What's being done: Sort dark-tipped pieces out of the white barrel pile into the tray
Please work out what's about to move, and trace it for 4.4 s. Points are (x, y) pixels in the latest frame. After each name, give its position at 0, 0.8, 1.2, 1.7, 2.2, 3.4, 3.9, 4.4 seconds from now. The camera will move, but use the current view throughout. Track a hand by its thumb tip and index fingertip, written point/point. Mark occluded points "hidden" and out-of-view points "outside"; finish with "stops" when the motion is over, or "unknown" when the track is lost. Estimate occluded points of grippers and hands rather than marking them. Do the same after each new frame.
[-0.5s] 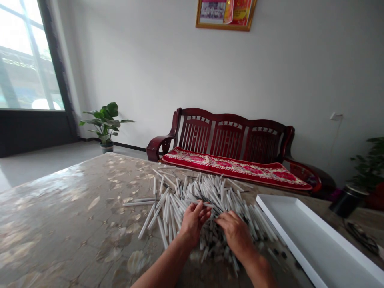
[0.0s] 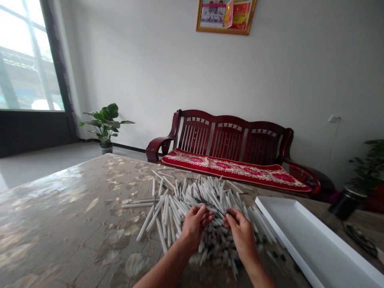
white pen with dark tip: (205, 210) (208, 211) (209, 211) (209, 210) (209, 210) (212, 212) stops
left hand: (206, 204)/(204, 208) (210, 208)/(207, 210) (212, 208)/(207, 209) (212, 208)/(208, 209) (213, 208)/(208, 209) (215, 208)/(211, 212) stops
right hand: (227, 214)/(224, 211) (223, 214)/(223, 212) (223, 214)/(223, 213) (224, 213)/(223, 213) (224, 212)/(223, 214) (227, 212)/(223, 221) (226, 213)/(224, 219) (225, 211)/(226, 226)

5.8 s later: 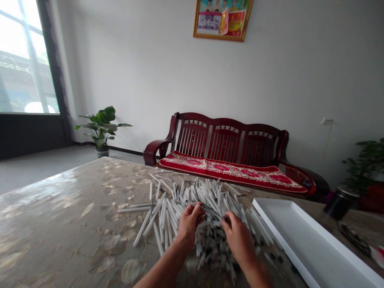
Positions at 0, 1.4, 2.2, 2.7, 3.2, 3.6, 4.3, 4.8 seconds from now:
white pen with dark tip: (205, 208) (213, 215) (256, 215) hidden hidden hidden hidden hidden
left hand: (202, 204)/(201, 205) (207, 209)/(206, 210) (203, 205)/(200, 210) (203, 206)/(201, 212) (202, 205)/(200, 211) (201, 204)/(200, 212) (182, 202)/(184, 206) (195, 206)/(196, 213)
right hand: (223, 220)/(221, 219) (220, 221)/(217, 220) (256, 221)/(256, 223) (249, 217)/(257, 221) unknown

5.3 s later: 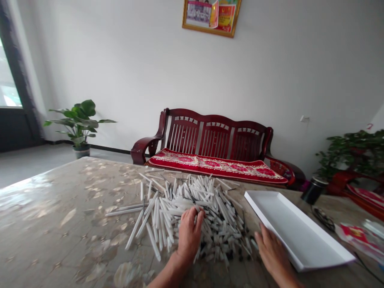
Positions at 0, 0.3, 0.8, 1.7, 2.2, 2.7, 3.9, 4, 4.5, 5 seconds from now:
pile of white pen barrels and caps: (198, 217) (199, 218) (194, 218) (191, 211) (191, 209) (190, 214) (191, 214) (193, 216) (192, 219) (190, 220)
left hand: (204, 213)/(204, 218) (200, 211)/(204, 216) (187, 207)/(193, 211) (188, 208)/(193, 210) (187, 206)/(192, 209) (185, 203)/(190, 206) (186, 203)/(190, 208) (186, 202)/(190, 207) (198, 206)/(198, 204) (204, 210)/(203, 209)

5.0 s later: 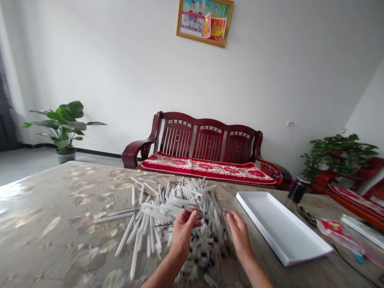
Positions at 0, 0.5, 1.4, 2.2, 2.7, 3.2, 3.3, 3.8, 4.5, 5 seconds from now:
white rectangular tray: (277, 224) (278, 222) (251, 223) (251, 223) (251, 223) (252, 222) (253, 222) (250, 223) stops
white pen with dark tip: (227, 212) (259, 220) (240, 218) (229, 212) (223, 209) hidden hidden hidden hidden hidden
left hand: (197, 211)/(196, 210) (199, 213)/(198, 209) (189, 208)/(189, 208) (191, 210)/(192, 211) (182, 204)/(182, 203) (175, 202)/(174, 199) (176, 203)/(175, 201) (193, 215)/(194, 217) (179, 206)/(178, 210) (173, 203)/(173, 210)
right hand: (228, 213)/(224, 210) (262, 223)/(259, 225) (243, 224)/(237, 220) unknown

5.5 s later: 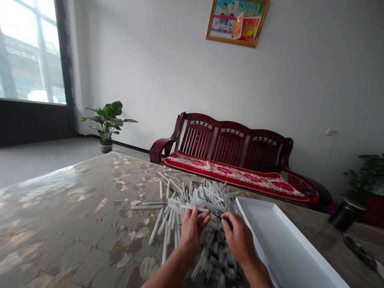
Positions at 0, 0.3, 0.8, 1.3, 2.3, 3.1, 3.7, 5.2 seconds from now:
white pen with dark tip: (197, 210) (198, 210) (208, 221) (201, 215) (208, 216) (212, 216) (212, 217) (218, 225)
left hand: (198, 204)/(199, 211) (200, 204)/(199, 211) (216, 216)/(213, 220) (206, 208)/(203, 214) (211, 212)/(207, 215) (213, 213)/(209, 214) (215, 214)/(210, 215) (221, 223)/(215, 223)
right hand: (225, 220)/(221, 219) (224, 220)/(220, 222) (223, 212)/(217, 201) (234, 244)/(228, 245) (227, 222)/(226, 220) (226, 220)/(223, 218) (226, 220)/(223, 218) (230, 227)/(227, 236)

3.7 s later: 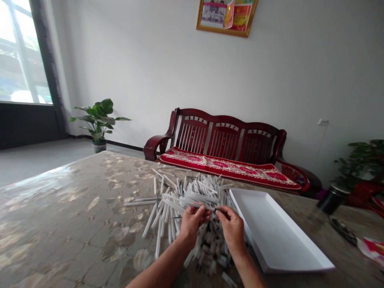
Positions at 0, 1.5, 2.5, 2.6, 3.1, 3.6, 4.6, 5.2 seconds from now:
white pen with dark tip: (205, 208) (209, 215) (213, 213) (214, 215) (196, 208) (199, 206) (215, 211) (246, 206)
left hand: (207, 206)/(202, 207) (212, 213)/(207, 214) (215, 214)/(214, 217) (213, 211)/(216, 223) (202, 203)/(202, 205) (202, 203)/(199, 204) (207, 207)/(205, 207) (207, 208)/(203, 205)
right hand: (217, 210)/(216, 209) (222, 217)/(219, 225) (229, 211)/(226, 226) (228, 212)/(227, 227) (210, 243)/(214, 236) (227, 222)/(221, 217) (224, 216)/(219, 211) (259, 201)/(255, 200)

